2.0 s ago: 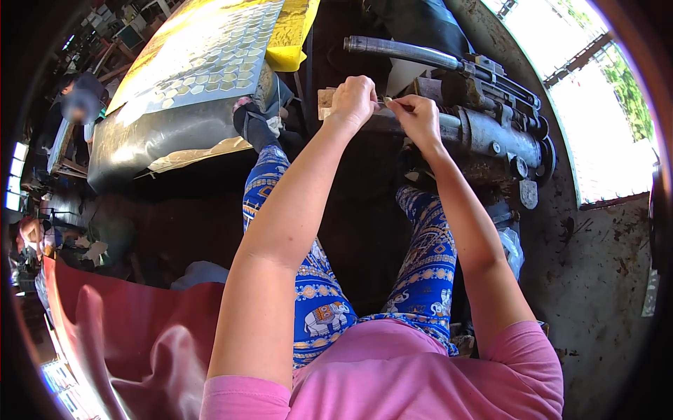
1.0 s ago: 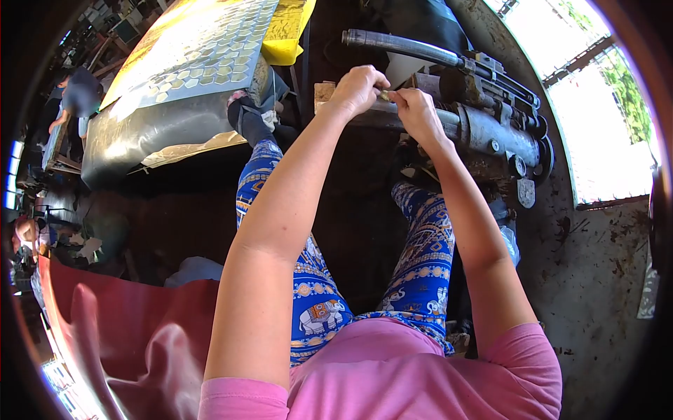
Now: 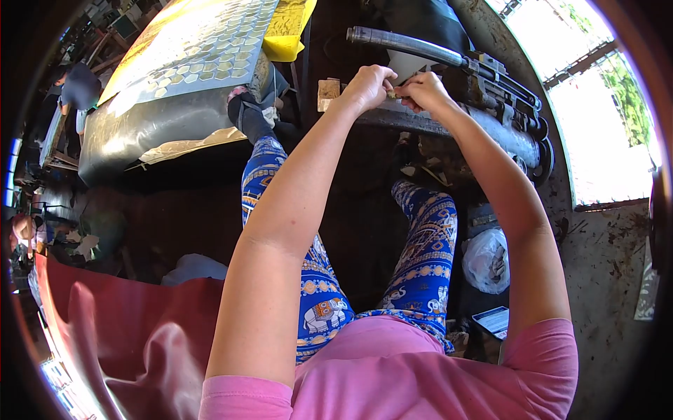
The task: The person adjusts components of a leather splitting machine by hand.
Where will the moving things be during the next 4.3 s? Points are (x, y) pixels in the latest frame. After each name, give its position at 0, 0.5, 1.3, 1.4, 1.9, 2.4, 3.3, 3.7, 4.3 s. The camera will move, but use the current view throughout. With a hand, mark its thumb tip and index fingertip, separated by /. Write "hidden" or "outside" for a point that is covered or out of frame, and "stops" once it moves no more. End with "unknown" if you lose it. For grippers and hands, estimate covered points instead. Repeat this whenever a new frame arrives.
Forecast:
small yellowish-green abrasive piece: (392, 93) (393, 94) (399, 95) (399, 95) (419, 77) (399, 95) (402, 96) (404, 97) (409, 98)
left hand: (382, 87)/(394, 76) (390, 85)/(399, 75) (385, 88)/(394, 86) (386, 87)/(397, 86) (383, 80)/(388, 77) (381, 97)/(386, 93) stops
right hand: (396, 89)/(400, 97) (400, 89)/(403, 98) (405, 99)/(410, 98) (403, 96)/(409, 97) (417, 80)/(424, 87) (403, 98)/(405, 98) (404, 100)/(412, 95) (409, 99)/(415, 97) (411, 97)/(420, 104)

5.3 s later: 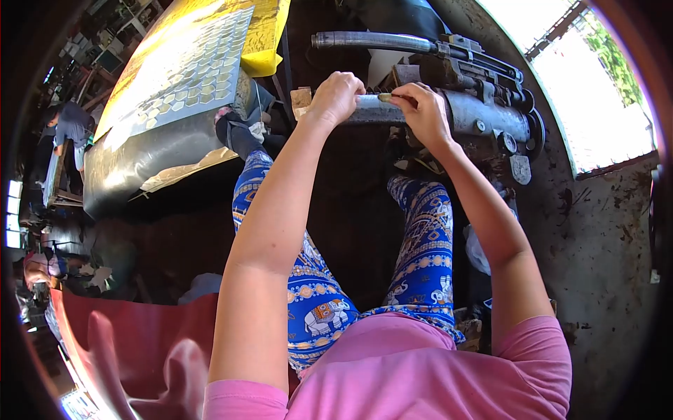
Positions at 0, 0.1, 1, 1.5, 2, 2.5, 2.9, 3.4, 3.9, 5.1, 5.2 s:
small yellowish-green abrasive piece: (385, 98) (388, 92) (389, 100) (386, 101) (389, 98) (402, 94) (392, 96) (384, 102) (382, 97) (384, 98) (388, 99)
left hand: (357, 96)/(361, 92) (355, 94)/(363, 91) (377, 101)/(384, 92) (364, 106)/(369, 94) (364, 105)/(368, 94) (364, 103)/(369, 94) (365, 103)/(369, 93) (377, 102)/(386, 91) (367, 93)/(376, 87) (377, 100)/(383, 93) (377, 99)/(382, 93)
right hand: (394, 99)/(398, 91) (396, 96)/(400, 90) (397, 105)/(397, 105) (394, 107)/(396, 99) (396, 103)/(398, 105) (411, 93)/(398, 106) (400, 101)/(400, 88) (392, 108)/(390, 102) (386, 98)/(391, 98) (388, 106)/(390, 91) (391, 104)/(396, 88)

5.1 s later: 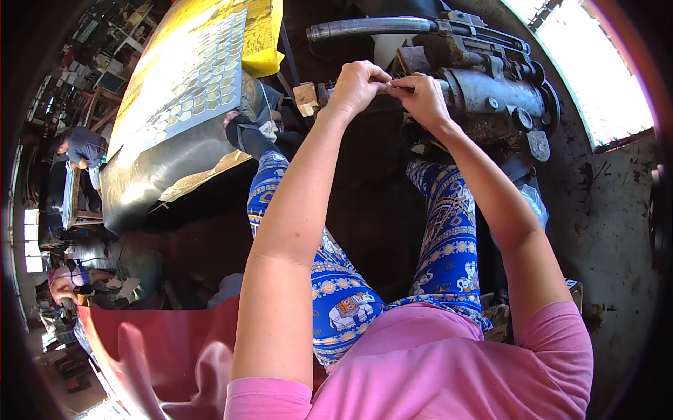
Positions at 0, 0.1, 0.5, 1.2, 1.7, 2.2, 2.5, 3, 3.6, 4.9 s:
small yellowish-green abrasive piece: (389, 84) (394, 84) (389, 84) (390, 82) (390, 83) (386, 79) (389, 74) (391, 79) (401, 78) (386, 75)
left hand: (383, 86)/(387, 78) (383, 86)/(386, 79) (379, 81)/(386, 75) (388, 81)/(390, 75) (388, 88)/(389, 78) (381, 77)/(382, 73) (385, 78)/(387, 70) (387, 74)/(387, 70) (394, 75)/(395, 71) (380, 78)/(382, 71)
right hand: (395, 92)/(395, 76) (398, 89)/(400, 72) (392, 89)/(396, 81) (390, 84)/(395, 86) (398, 83)/(396, 80) (397, 77)/(394, 72) (396, 71)/(396, 72) (396, 81)/(399, 76) (401, 70)/(406, 88) (393, 75)/(390, 73)

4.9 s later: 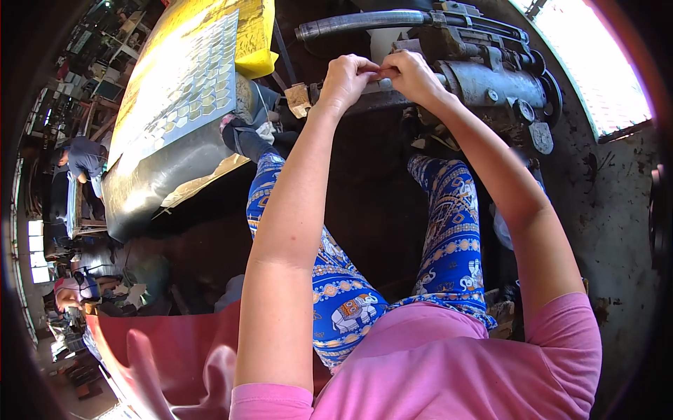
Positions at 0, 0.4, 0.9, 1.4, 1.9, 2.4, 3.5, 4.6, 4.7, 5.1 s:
small yellowish-green abrasive piece: (380, 71) (378, 71) (381, 69) (384, 54) (387, 84) (388, 85) (390, 80) (392, 78) (397, 79) (393, 83)
left hand: (374, 74)/(375, 67) (372, 73)/(374, 66) (374, 72)/(374, 67) (382, 64)/(379, 58) (377, 82)/(377, 78) (379, 88)/(382, 79) (384, 83)/(384, 77) stops
right hand: (387, 71)/(384, 70) (383, 69)/(377, 60) (376, 63)/(388, 70) (390, 56)/(388, 56) (397, 88)/(391, 83) (398, 91)/(392, 77) (399, 81)/(399, 77) (403, 80)/(400, 71) (404, 80)/(401, 70) (403, 84)/(400, 79)

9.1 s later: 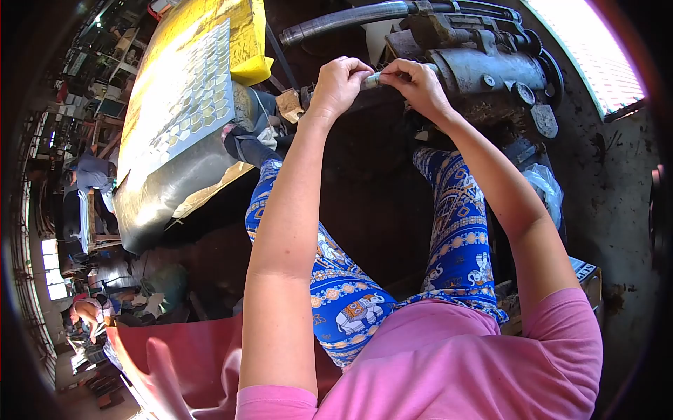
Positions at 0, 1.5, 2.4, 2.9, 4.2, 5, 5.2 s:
small yellowish-green abrasive piece: (375, 77) (389, 73) stops
left hand: (365, 73)/(368, 69) (379, 76)/(380, 69) (376, 82)/(383, 67) (388, 82)/(386, 72) (386, 80)/(385, 71) (384, 72)/(383, 65) (388, 83)/(386, 72)
right hand: (383, 77)/(384, 72) (402, 70)/(397, 65) (401, 79)/(401, 77) (401, 79)/(399, 76) (398, 74)/(396, 68) stops

